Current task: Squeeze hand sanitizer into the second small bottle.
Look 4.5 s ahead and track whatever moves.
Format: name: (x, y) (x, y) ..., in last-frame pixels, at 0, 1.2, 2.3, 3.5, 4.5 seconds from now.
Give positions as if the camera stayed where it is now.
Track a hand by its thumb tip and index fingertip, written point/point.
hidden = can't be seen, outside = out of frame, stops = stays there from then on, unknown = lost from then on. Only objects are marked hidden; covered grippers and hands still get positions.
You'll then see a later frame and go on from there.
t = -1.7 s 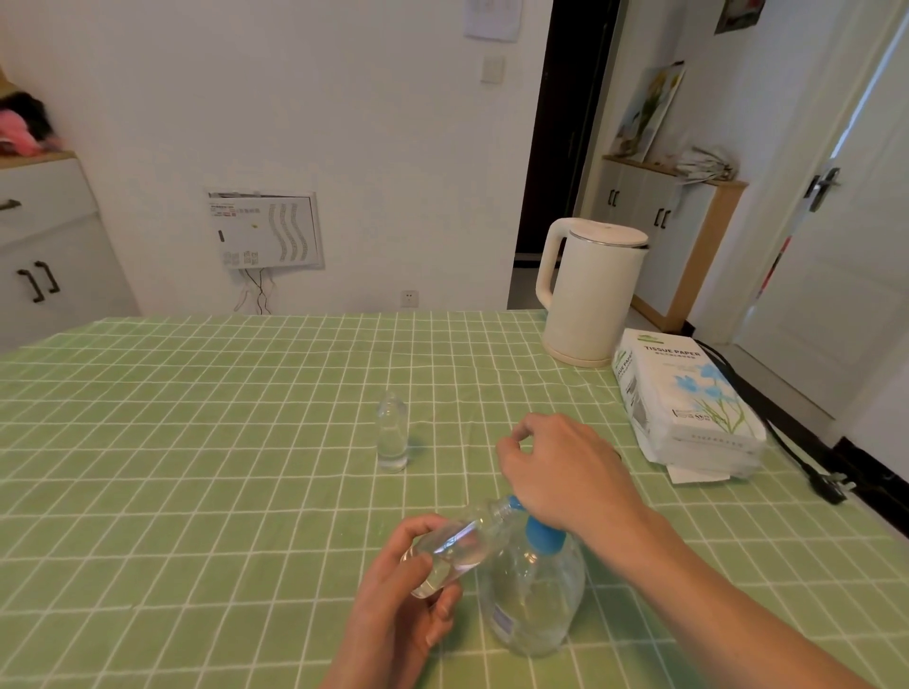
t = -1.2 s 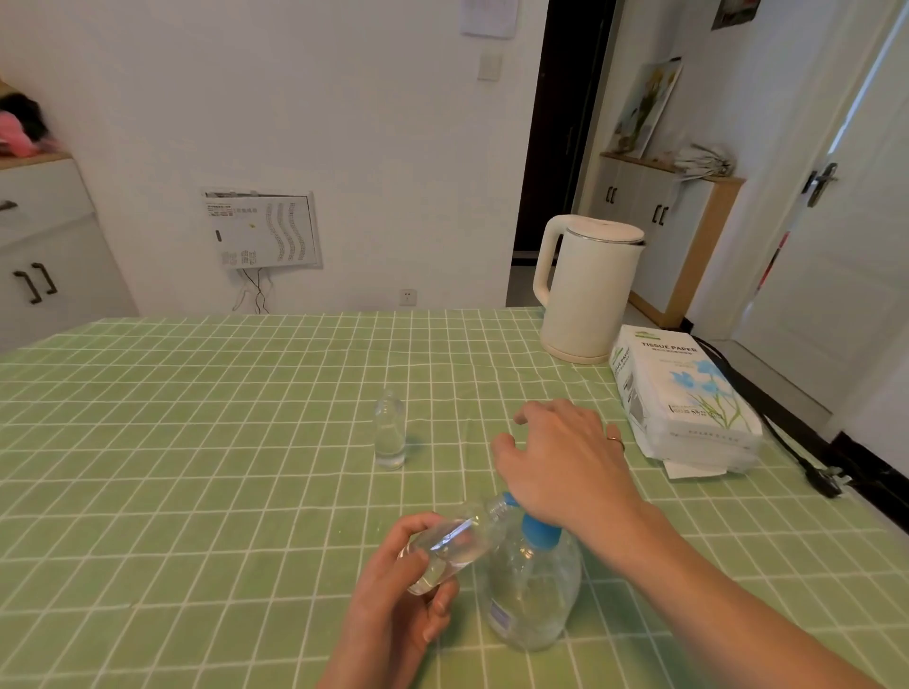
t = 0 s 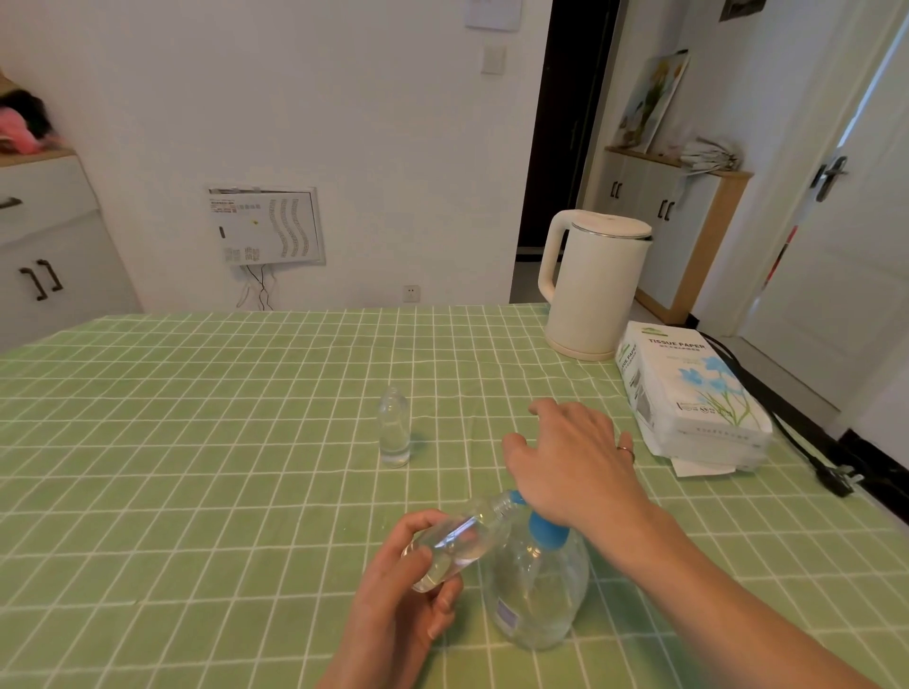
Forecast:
right hand: (516, 435)/(531, 415) (513, 441)/(520, 446) (512, 438)/(515, 451) (512, 438)/(513, 440) (514, 437)/(514, 453)

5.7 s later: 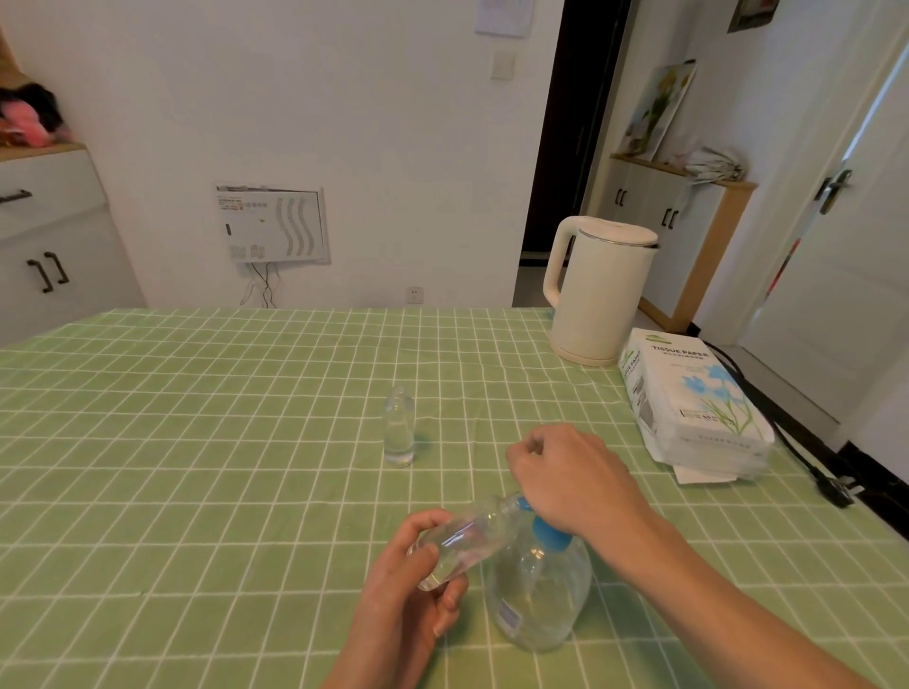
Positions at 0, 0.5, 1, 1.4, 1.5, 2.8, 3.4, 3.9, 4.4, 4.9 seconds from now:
right hand: (522, 449)/(526, 477) (516, 436)/(525, 424) (516, 441)/(525, 430) (517, 430)/(531, 421) (520, 434)/(531, 423) (519, 442)/(527, 441) (519, 436)/(526, 432) (520, 441)/(521, 459) stops

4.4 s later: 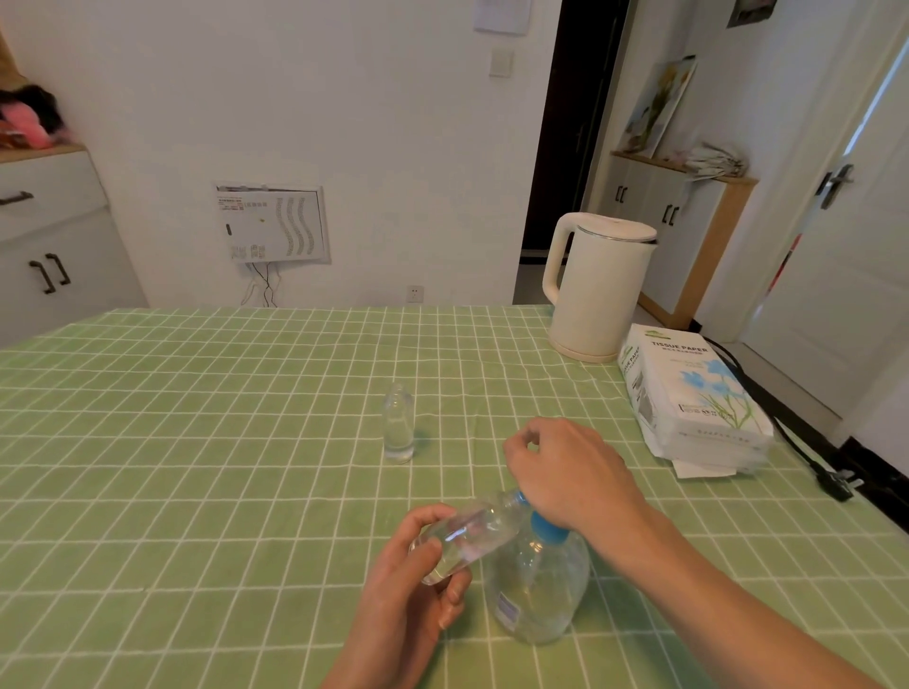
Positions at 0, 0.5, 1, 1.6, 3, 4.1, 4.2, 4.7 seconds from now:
right hand: (515, 436)/(516, 456) (514, 439)/(516, 460) (514, 443)/(517, 470) (516, 443)/(518, 463) (515, 421)/(524, 436) (517, 424)/(520, 440) stops

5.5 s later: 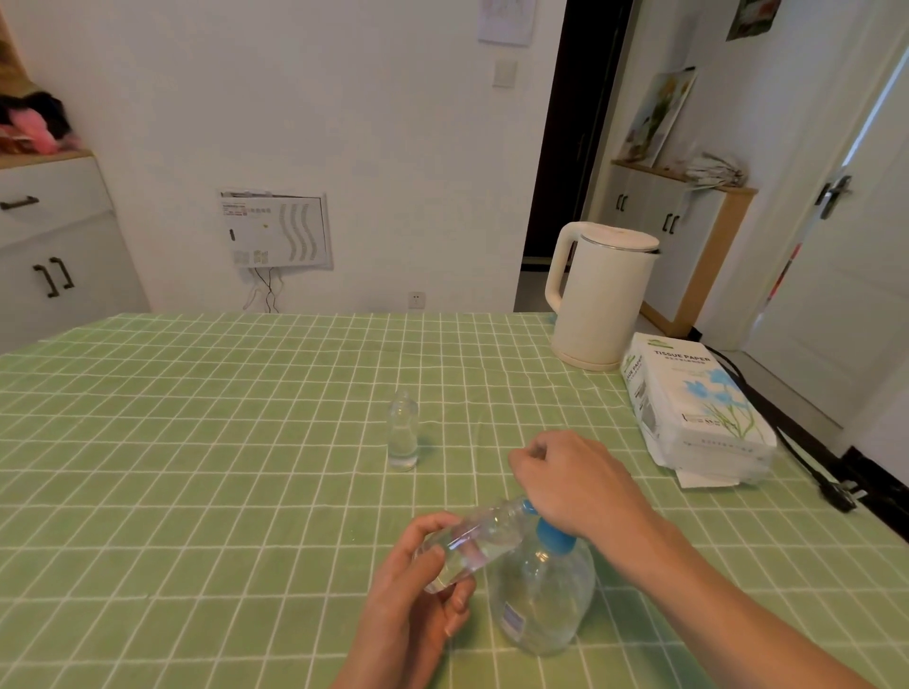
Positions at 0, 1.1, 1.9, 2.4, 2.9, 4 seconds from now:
right hand: (521, 451)/(526, 479) (526, 449)/(535, 482) (521, 432)/(523, 457) (523, 433)/(529, 461) (527, 435)/(532, 469) (523, 439)/(530, 469)

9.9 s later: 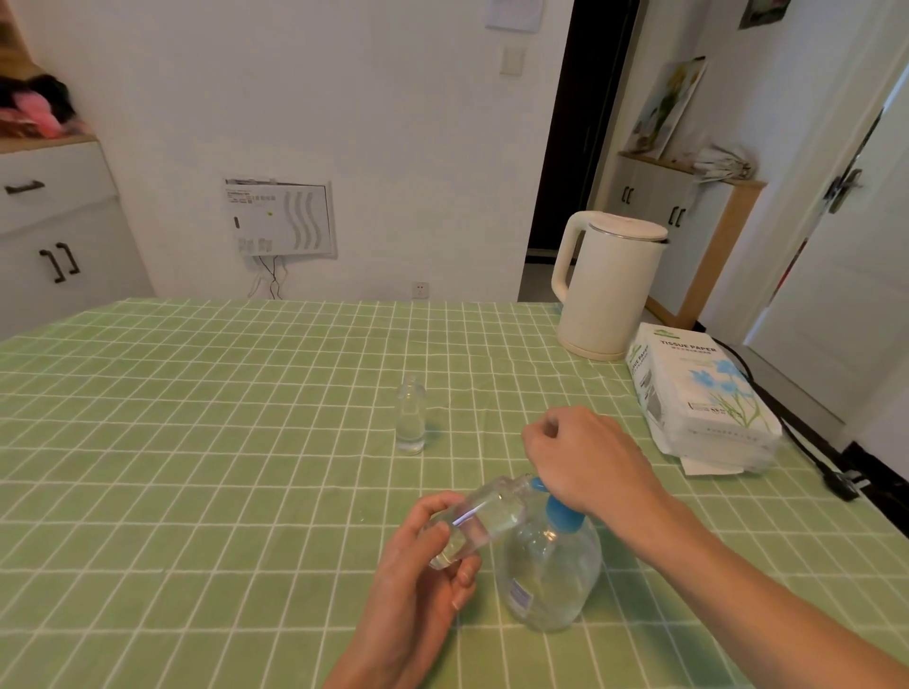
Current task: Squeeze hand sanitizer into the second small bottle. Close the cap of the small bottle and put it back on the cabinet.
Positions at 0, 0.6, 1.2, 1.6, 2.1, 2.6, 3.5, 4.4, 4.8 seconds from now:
small clear bottle: (479, 521) (476, 520) (476, 523) (463, 515) (485, 500) (490, 551) (458, 595) (472, 618) (474, 628)
sanitizer bottle with blue pump: (550, 561) (550, 560) (551, 560) (582, 584) stops
small translucent cap: hidden hidden hidden (632, 515) (632, 515) (632, 515) (632, 515) (596, 586) (530, 588)
left hand: (467, 539)/(472, 511) (465, 540)/(469, 510) (466, 541)/(476, 515) (469, 551)/(485, 504) (491, 553)/(500, 493) (499, 584)/(508, 517) (473, 679)/(453, 574) (487, 669)/(467, 586) (487, 686)/(465, 593)
right hand: (538, 424)/(546, 456) (538, 418)/(542, 448) (537, 411)/(541, 447) (584, 368)/(559, 379) (550, 452)/(535, 420) (457, 523)/(459, 482) (604, 415)/(592, 409) (597, 629)/(584, 570) (532, 613)/(509, 581)

